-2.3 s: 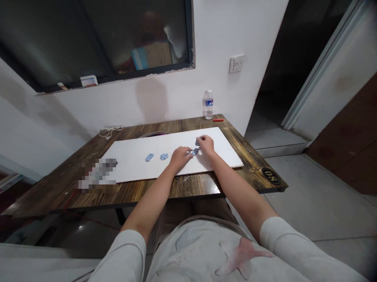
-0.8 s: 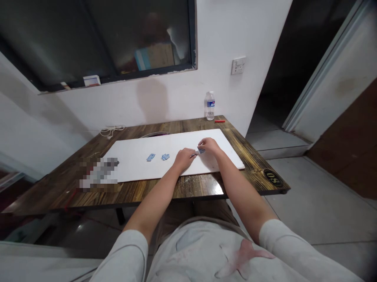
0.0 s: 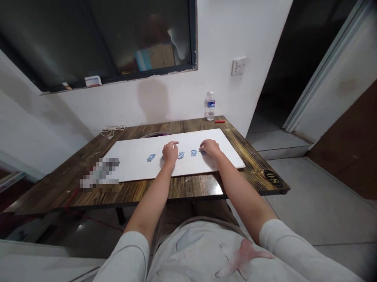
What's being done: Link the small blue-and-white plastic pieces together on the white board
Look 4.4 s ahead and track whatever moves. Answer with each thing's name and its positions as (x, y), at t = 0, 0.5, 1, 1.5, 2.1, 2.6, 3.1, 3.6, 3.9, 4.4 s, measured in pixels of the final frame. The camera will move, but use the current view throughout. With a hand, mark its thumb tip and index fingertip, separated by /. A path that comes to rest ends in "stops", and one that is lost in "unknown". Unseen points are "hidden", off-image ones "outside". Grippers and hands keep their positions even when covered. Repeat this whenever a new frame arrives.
small blue-and-white patterned piece: (194, 153) (194, 152) (192, 146) (189, 144) (186, 143) (186, 144) (189, 144) (187, 146) (189, 143) (194, 150)
left hand: (175, 146)/(179, 143) (176, 147)/(180, 144) (190, 148)/(191, 149) (190, 147)/(187, 148) (188, 145)/(183, 145) (188, 146)/(182, 146) (188, 145)/(185, 144) (187, 141)/(189, 144) (190, 143)/(192, 142) unknown
right hand: (200, 150)/(200, 148) (193, 156)/(193, 151) (190, 149)/(193, 146) (188, 145)/(192, 145) (188, 144)/(190, 144) (188, 145)/(190, 144) (189, 144)/(191, 144) (187, 146)/(190, 146) (186, 145)/(189, 146) (192, 151)/(197, 152)

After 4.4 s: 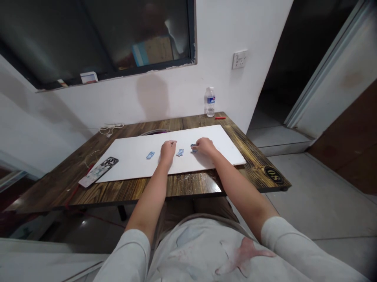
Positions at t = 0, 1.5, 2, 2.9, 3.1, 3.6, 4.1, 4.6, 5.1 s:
small blue-and-white patterned piece: (194, 147) (184, 141) (181, 141) (189, 143) (188, 143) (204, 150) stops
right hand: (192, 148)/(197, 149) (185, 145)/(186, 145) (185, 143)/(189, 142) (185, 143)/(188, 140) (186, 142)/(188, 141) (180, 151)/(181, 146) (179, 150)/(180, 148) (178, 151)/(179, 152) (179, 154)/(181, 156)

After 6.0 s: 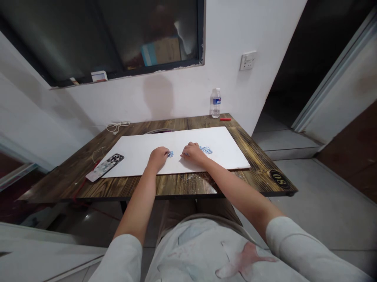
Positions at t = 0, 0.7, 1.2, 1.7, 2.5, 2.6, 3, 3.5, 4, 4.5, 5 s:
small blue-and-white patterned piece: (170, 154) (170, 153) (170, 153) (171, 152) (176, 148) (177, 149) (178, 150) (178, 151) (170, 147) (168, 153) (168, 153)
left hand: (167, 154)/(171, 154) (165, 153)/(170, 153) (169, 155)/(170, 156) (169, 154)/(169, 156) (176, 150)/(173, 150) (180, 151)/(176, 151) (178, 148)/(179, 146) (183, 154)/(183, 147) (173, 148)/(175, 146) (161, 150)/(162, 145) (156, 154)/(154, 152)
right hand: (181, 155)/(183, 157) (182, 155)/(184, 157) (182, 155)/(184, 157) (182, 156)/(185, 157) (179, 152)/(179, 148) (179, 151)/(181, 150) (180, 148)/(185, 151) (180, 155)/(184, 149) (178, 155)/(184, 148) (181, 148)/(185, 149) (181, 149)/(184, 152)

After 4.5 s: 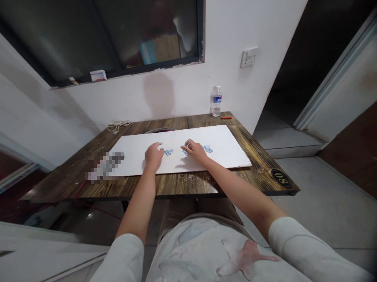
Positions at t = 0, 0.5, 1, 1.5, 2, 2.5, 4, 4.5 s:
small blue-and-white patterned piece: (155, 153) (155, 152) (156, 153) (166, 145) (178, 149) stops
left hand: (162, 150)/(162, 144) (157, 153)/(154, 151) (158, 154)/(156, 151) (168, 147)/(165, 145) (178, 147)/(174, 147) (180, 149)/(174, 148) stops

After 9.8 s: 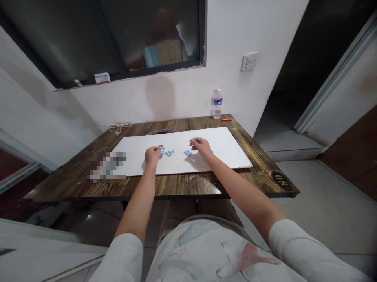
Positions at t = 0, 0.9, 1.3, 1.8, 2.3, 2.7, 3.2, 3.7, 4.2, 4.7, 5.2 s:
right hand: (189, 139)/(190, 143) (197, 134)/(199, 136) (202, 136)/(207, 136) (207, 152)/(208, 146) (208, 153)/(207, 148) (208, 153)/(208, 147) (209, 148)/(209, 146) (210, 148)/(209, 147) (209, 148)/(209, 146) (207, 144)/(208, 145) (206, 145)/(206, 145)

